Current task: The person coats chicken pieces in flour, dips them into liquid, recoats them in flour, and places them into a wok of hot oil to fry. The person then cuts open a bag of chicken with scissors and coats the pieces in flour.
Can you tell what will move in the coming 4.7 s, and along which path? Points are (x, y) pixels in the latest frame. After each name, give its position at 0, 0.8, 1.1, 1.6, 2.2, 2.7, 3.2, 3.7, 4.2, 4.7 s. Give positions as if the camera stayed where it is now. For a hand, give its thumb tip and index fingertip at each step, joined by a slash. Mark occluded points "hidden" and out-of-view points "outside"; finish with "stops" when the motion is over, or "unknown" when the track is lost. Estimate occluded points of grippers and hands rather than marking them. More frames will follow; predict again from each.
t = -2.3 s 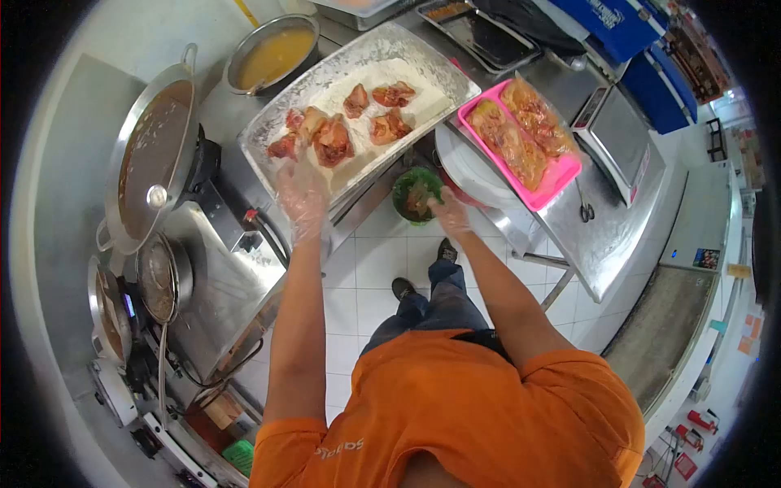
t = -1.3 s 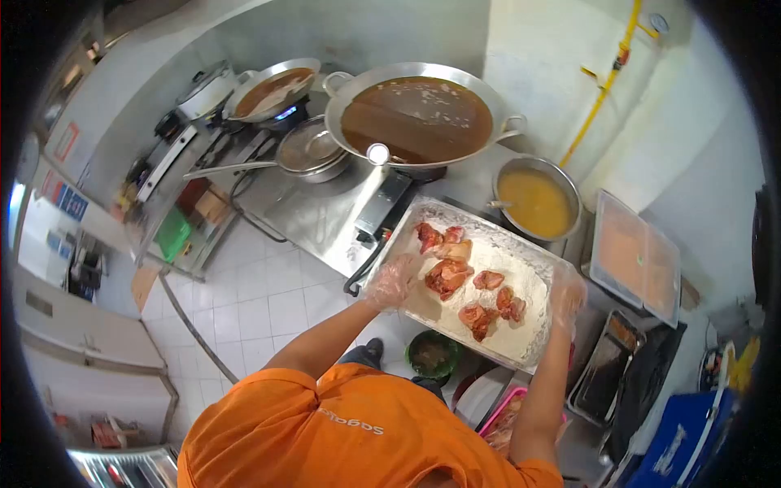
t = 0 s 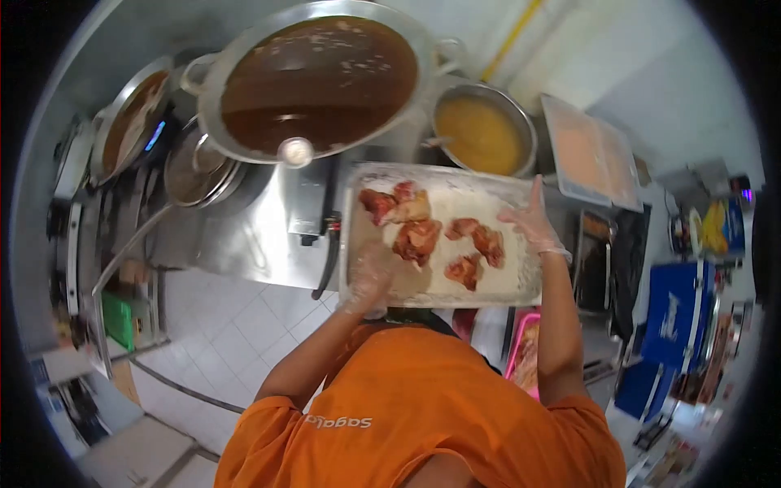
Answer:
raw chicken pieces: (433, 235) (454, 240) (452, 254) (445, 256) (444, 256) (451, 252) (444, 240) stops
left hand: (396, 262)/(377, 237) (438, 200)/(436, 214) (422, 197)/(415, 199) (437, 211)/(430, 219) (427, 227)/(427, 209) (450, 243)/(440, 225) (437, 234)/(431, 201) (429, 230)/(439, 231) (427, 222)/(431, 201) (445, 246)/(430, 230)
right hand: (504, 208)/(523, 186) (468, 199)/(481, 199) (472, 228)/(474, 195) (476, 247)/(475, 229) (450, 224)/(456, 206) (450, 249)/(457, 237) (458, 205)/(456, 215) (459, 250)/(456, 236) (449, 223)/(454, 220) (452, 247)/(454, 237)

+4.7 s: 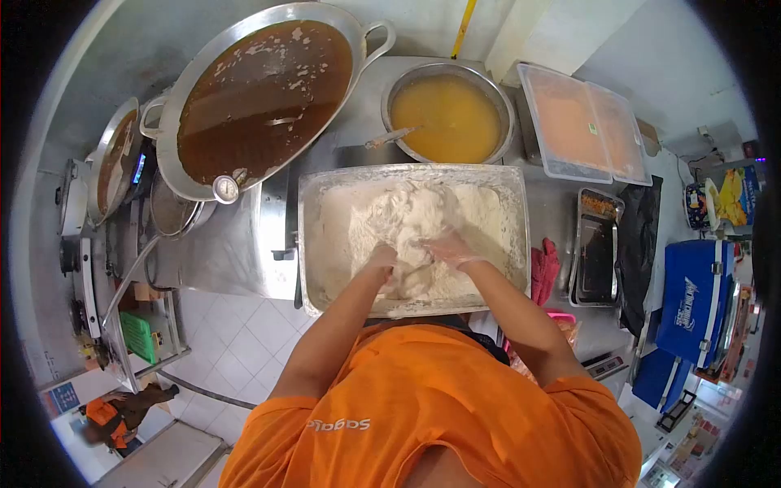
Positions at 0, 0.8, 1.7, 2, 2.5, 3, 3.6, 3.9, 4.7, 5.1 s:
raw chicken pieces: (412, 239) (410, 248) (414, 242) (412, 239) (415, 231) (412, 235) (421, 237) (421, 237) (428, 250) (420, 241)
left hand: (415, 248)/(401, 231) (384, 236)/(389, 236) (372, 250)/(379, 238) (408, 242)/(395, 224) (394, 233)/(389, 218) (403, 243)/(376, 234) (390, 225)/(386, 218) (408, 227)/(422, 211) (386, 256)/(393, 239) (402, 252)/(401, 233)
right hand: (415, 252)/(423, 238) (443, 252)/(442, 236) (456, 246)/(457, 243) (430, 234)/(435, 216) (436, 207)/(437, 205) (416, 237)/(434, 206) (434, 216)/(441, 208) (436, 229)/(435, 212) (455, 254)/(454, 233) (432, 233)/(445, 209)

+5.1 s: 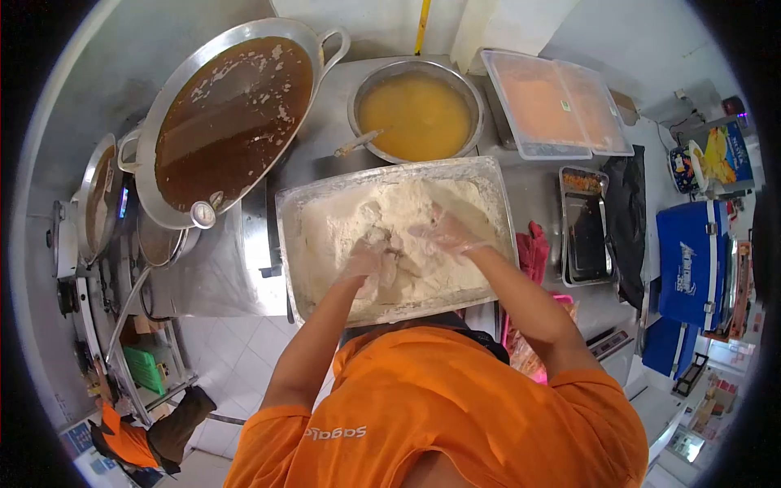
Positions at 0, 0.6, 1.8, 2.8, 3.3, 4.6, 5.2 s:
raw chicken pieces: (403, 242) (403, 248) (394, 242) (397, 237) (436, 166) (397, 234) (395, 236)
left hand: (387, 254)/(384, 236) (376, 256)/(361, 250) (373, 235)/(358, 216) (403, 238)/(391, 218) (396, 297)/(393, 281) (371, 228)/(367, 221) (386, 235)/(377, 227)
right hand: (412, 232)/(423, 207) (439, 248)/(438, 229) (421, 118)/(427, 121) (407, 228)/(406, 223) (432, 165)/(443, 158) (404, 234)/(401, 222) (400, 244)/(399, 221)

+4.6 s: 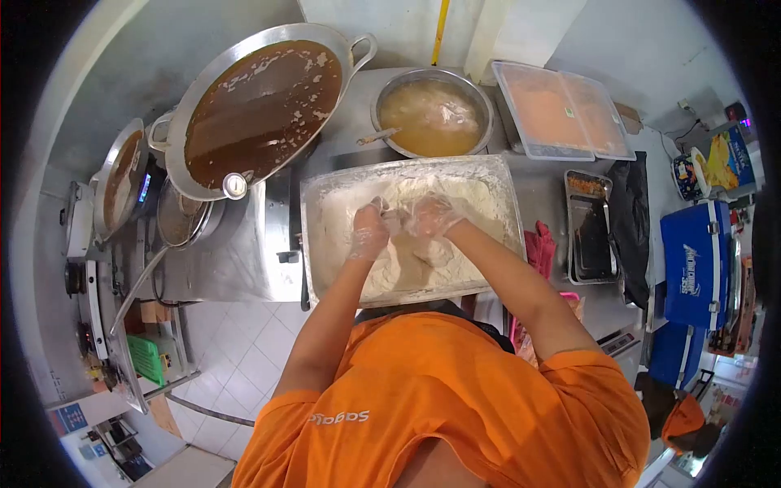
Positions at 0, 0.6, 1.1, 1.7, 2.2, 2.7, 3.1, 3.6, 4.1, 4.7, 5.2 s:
wire mesh skimmer: (384, 134) (384, 134) (384, 134) (384, 134) (384, 134) (384, 134) (384, 134) (384, 134) (384, 134) (431, 118) (442, 112)
raw chicken pieces: (412, 223) (410, 224) (447, 208) (465, 133) (432, 118) (432, 118) (432, 118) (432, 118) (427, 102) (442, 107) (439, 103)
left hand: (389, 214)/(385, 208) (403, 221)/(394, 213) (435, 192)/(429, 190) (441, 264)/(434, 249) (420, 238)/(414, 219) (394, 272)/(400, 255) (407, 242)/(402, 224) (443, 228)/(442, 213) (411, 248)/(413, 239) (359, 257)/(352, 248) (352, 259)/(337, 246)
right hand: (419, 224)/(416, 213) (415, 231)/(414, 212) (459, 209)/(460, 204) (468, 123)/(461, 120) (421, 157)/(427, 152) (436, 253)/(441, 243) (440, 254)/(439, 245) (473, 174)/(473, 158) (415, 102)/(422, 103) (434, 141)/(433, 133) (482, 132)/(487, 135)

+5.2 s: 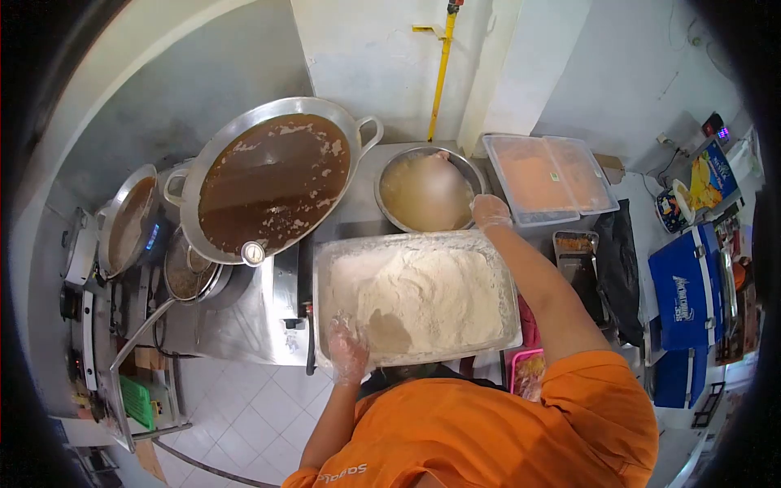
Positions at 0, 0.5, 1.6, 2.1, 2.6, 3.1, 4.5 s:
wire mesh skimmer: (439, 189) (443, 183) (420, 181) (431, 174) (439, 161) (438, 165) (444, 167)
raw chicken pieces: (437, 181) (432, 176) (417, 181) (428, 176) (436, 160) (436, 163) (431, 285)
right hand: (476, 206)/(481, 208) (486, 198)/(485, 199) (467, 222)/(458, 216) (476, 217)/(471, 218) (486, 204)/(485, 211) (487, 205)/(485, 214) (504, 207)/(506, 206)

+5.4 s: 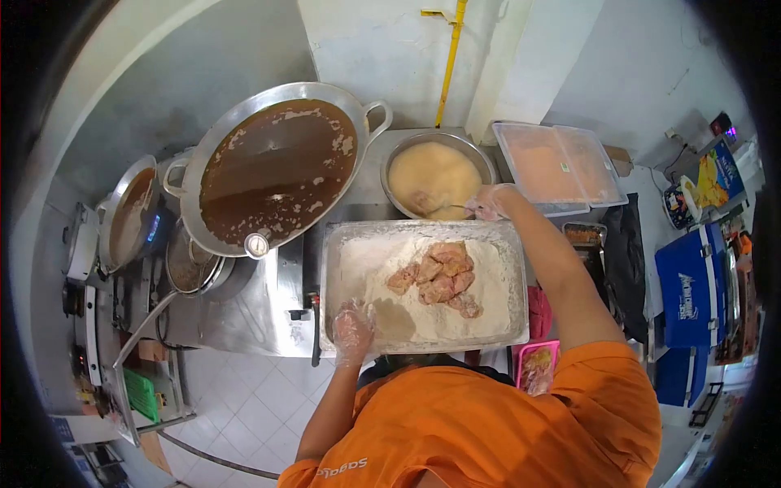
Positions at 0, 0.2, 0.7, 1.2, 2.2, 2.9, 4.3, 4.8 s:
wire mesh skimmer: (426, 203) (419, 183) (453, 160) (450, 169) (442, 224) (473, 168) (462, 168) (431, 172)
right hand: (470, 212)/(470, 215) (458, 203)/(457, 208) (478, 201)/(480, 208) (483, 219)/(481, 219) (508, 281)/(509, 280) (506, 185)/(509, 187) (514, 190)/(516, 191) (478, 215)/(475, 213)

